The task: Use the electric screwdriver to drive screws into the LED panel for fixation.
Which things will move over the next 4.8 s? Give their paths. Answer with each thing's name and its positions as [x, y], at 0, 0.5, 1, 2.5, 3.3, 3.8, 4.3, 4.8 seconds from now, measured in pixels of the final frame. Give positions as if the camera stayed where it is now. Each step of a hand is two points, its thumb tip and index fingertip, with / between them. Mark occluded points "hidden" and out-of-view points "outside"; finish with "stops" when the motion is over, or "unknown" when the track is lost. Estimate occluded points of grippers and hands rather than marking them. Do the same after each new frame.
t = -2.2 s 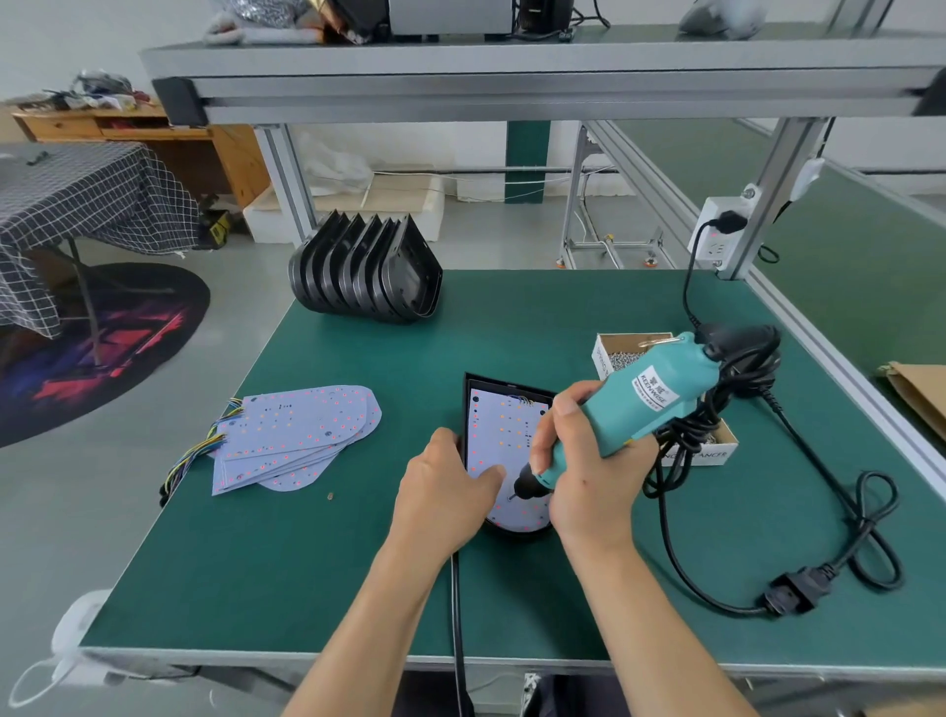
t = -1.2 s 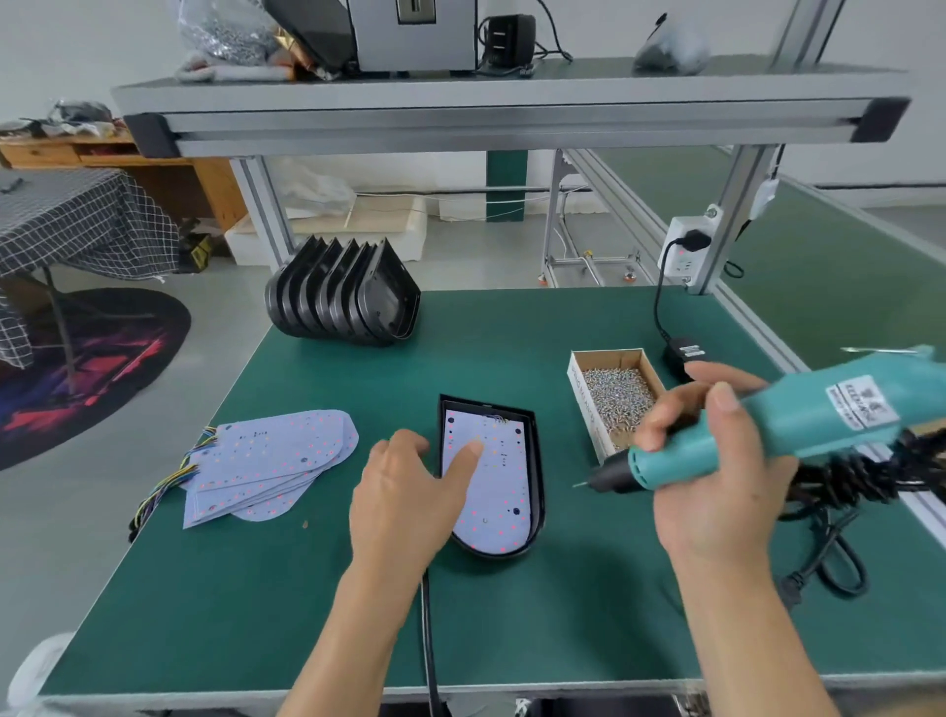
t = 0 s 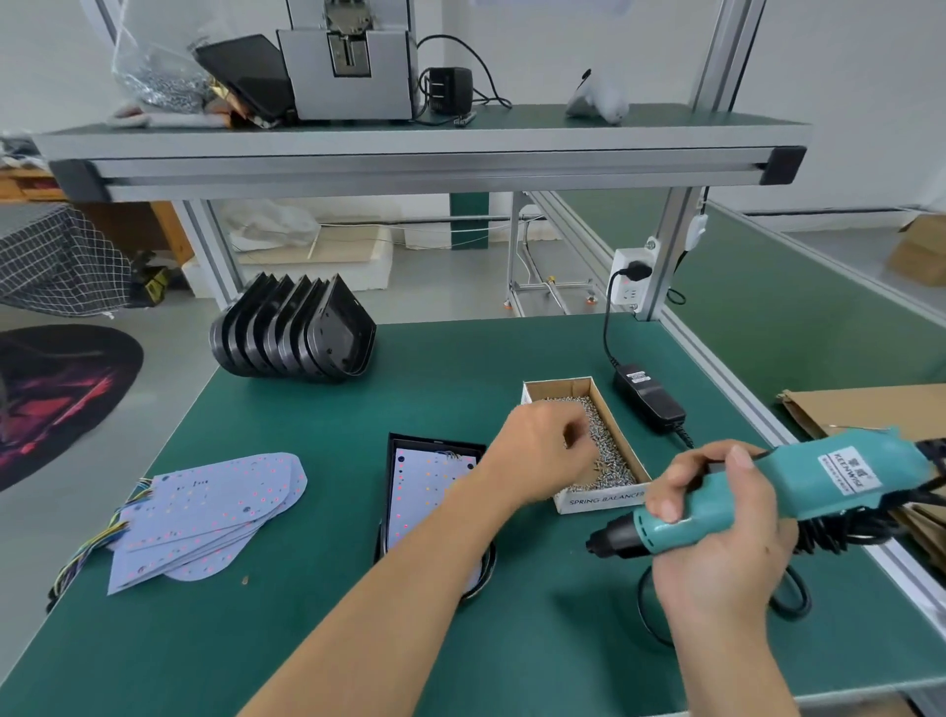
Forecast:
teal electric screwdriver: [776, 485] [711, 446] [665, 436] [658, 444] [598, 400] [590, 401] [582, 399] [556, 392]
black housing with LED panel fitted: [432, 503] [432, 503] [432, 503] [432, 503] [444, 517] stops
small silver screw: hidden [489, 526] [453, 522] [462, 523] [473, 470] [471, 474] [467, 475] hidden
left hand: [578, 440]/[578, 449] [469, 525]/[464, 533] [447, 526]/[450, 543] [446, 515]/[468, 563] [428, 486]/[391, 490] stops
right hand: [726, 449]/[715, 464] [686, 405]/[657, 420] [647, 390]/[619, 407] [646, 399]/[615, 418] [570, 371]/[570, 387] [558, 375]/[562, 390] [552, 378]/[551, 394] [520, 371]/[519, 384]

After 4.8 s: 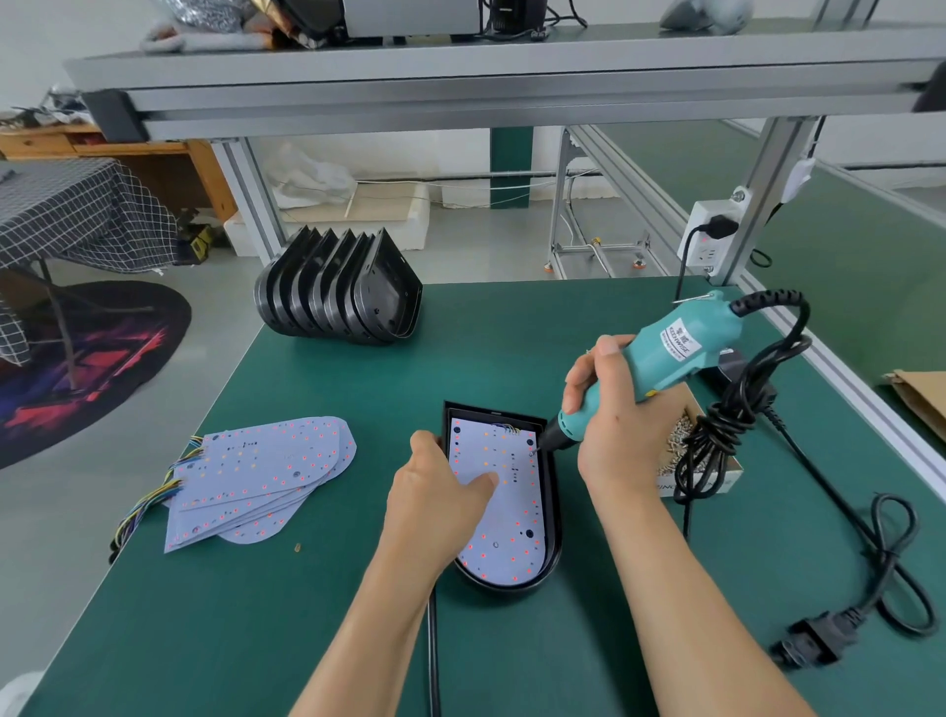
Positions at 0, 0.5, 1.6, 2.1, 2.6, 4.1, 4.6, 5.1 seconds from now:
teal electric screwdriver: [647, 365] [646, 361] [651, 361] [778, 392] [937, 429] hidden outside [930, 421]
left hand: [489, 467]/[440, 457] [489, 465]/[442, 458] [489, 467]/[441, 458] [488, 445]/[426, 434] [635, 429]/[629, 432] [644, 442]/[638, 438] [656, 439]/[649, 433] [617, 390]/[622, 375]

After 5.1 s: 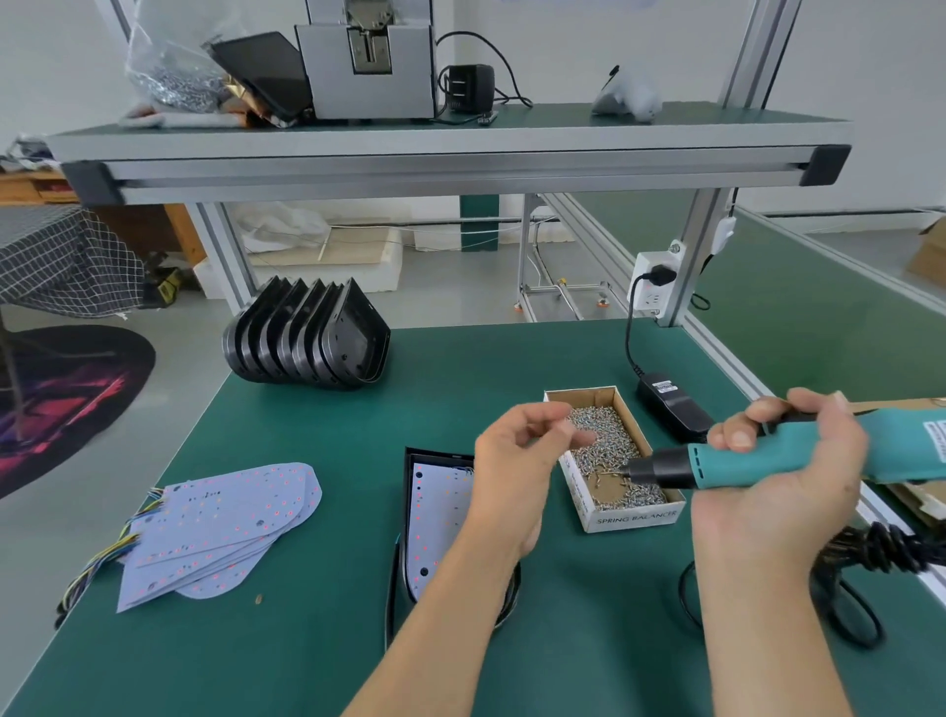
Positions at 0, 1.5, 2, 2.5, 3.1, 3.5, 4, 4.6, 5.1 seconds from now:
teal electric screwdriver: [816, 451] [685, 432] [681, 431] [676, 431] [587, 403] [545, 403] [541, 398] [527, 398] [528, 398]
small silver screw: hidden [489, 489] [490, 492] [466, 484] [439, 474] [418, 484] [414, 482] hidden hidden
left hand: [566, 429]/[570, 415] [486, 479]/[500, 493] [479, 468]/[500, 501] [481, 464]/[504, 500] [427, 504]/[403, 503] [431, 513]/[401, 536] [428, 512]/[401, 533] stops
right hand: [822, 403]/[800, 416] [671, 391]/[655, 401] [663, 383]/[640, 396] [659, 383]/[634, 398] [560, 363]/[553, 379] [515, 370]/[511, 381] [508, 371]/[505, 384] [485, 369]/[484, 383] [486, 372]/[484, 386]

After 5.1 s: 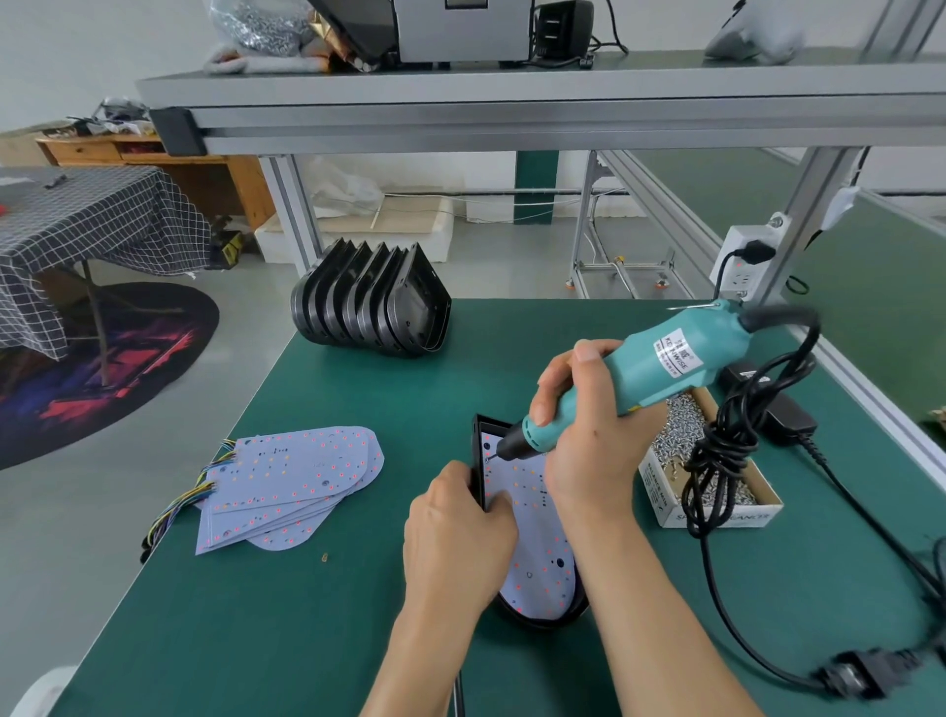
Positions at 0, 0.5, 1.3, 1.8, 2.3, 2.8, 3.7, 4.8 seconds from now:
teal electric screwdriver: [628, 378] [631, 376] [634, 375] [703, 380] [685, 388] [681, 390] [686, 401] [592, 479]
black housing with LED panel fitted: [529, 520] [532, 521] [534, 524] [541, 522] [539, 524] [540, 524] [534, 526] [492, 516]
left hand: [490, 487]/[470, 511] [493, 487]/[471, 510] [494, 489]/[471, 512] [502, 488]/[482, 511] [505, 489]/[482, 513] [504, 489]/[483, 514] [500, 491]/[479, 518] [463, 482]/[464, 480]
right hand: [578, 346]/[580, 362] [578, 342]/[585, 359] [592, 337]/[590, 351] [655, 336]/[646, 354] [641, 347]/[635, 361] [636, 348]/[630, 364] [629, 359]/[631, 381] [584, 509]/[608, 497]

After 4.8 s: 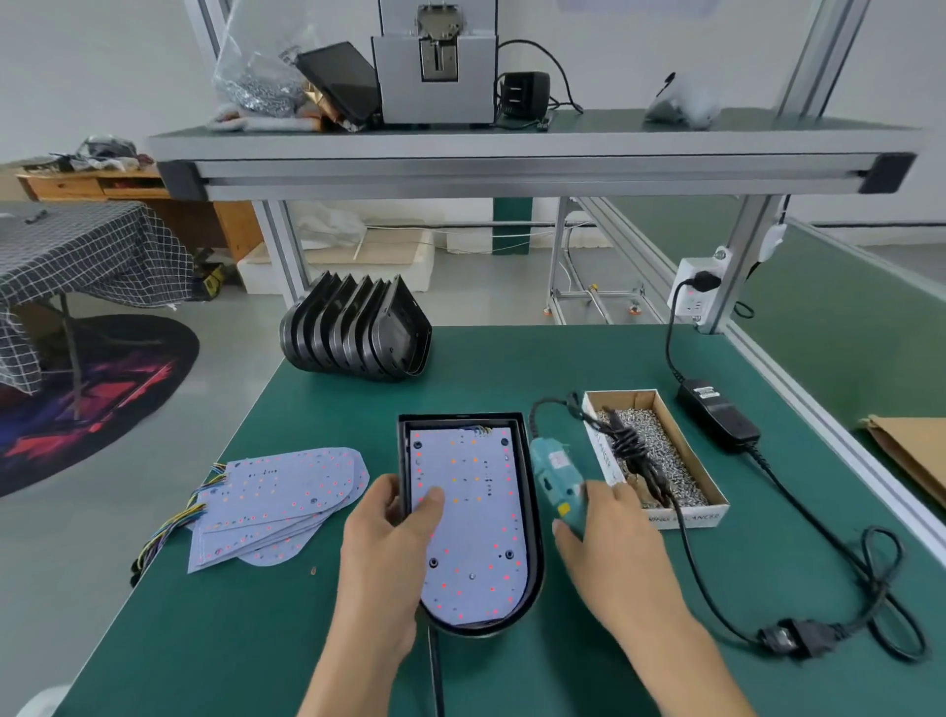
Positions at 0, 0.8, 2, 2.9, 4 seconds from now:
teal electric screwdriver: [562, 488] [593, 538] stops
black housing with LED panel fitted: [470, 520] [514, 371] [600, 439] outside outside
left hand: [443, 490]/[444, 488] [462, 357]/[473, 340] [570, 428]/[574, 398] outside outside
right hand: [555, 514]/[576, 503] [515, 571]/[491, 564] [779, 492]/[714, 474] outside outside

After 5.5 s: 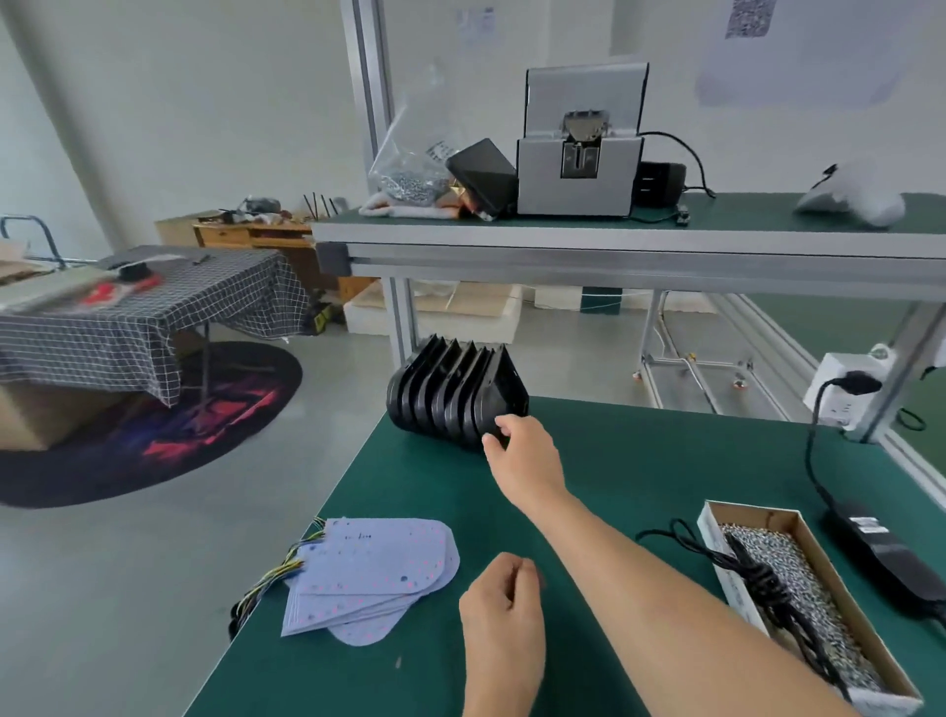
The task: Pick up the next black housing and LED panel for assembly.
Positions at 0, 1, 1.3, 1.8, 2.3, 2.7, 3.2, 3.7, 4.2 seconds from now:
empty black housing: [503, 396] [583, 630] [582, 674] [564, 671] stops
white LED panel with cable: [375, 554] [375, 554] [375, 554] [367, 551] [388, 553] [365, 542] [410, 325] [666, 396] [641, 673]
left hand: [521, 571]/[530, 602] [468, 546]/[507, 573] [425, 609]/[431, 619] [344, 640]/[340, 609] [339, 645]/[346, 627] [340, 647]/[344, 636] [337, 622]/[321, 598] [283, 543]/[285, 592] [535, 406]/[549, 478]
right hand: [490, 433]/[497, 418] outside outside [391, 579]/[386, 587] [314, 524]/[321, 526] [282, 478]/[286, 489] [361, 204]/[315, 210] [654, 240]/[628, 263] [532, 530]/[517, 523]

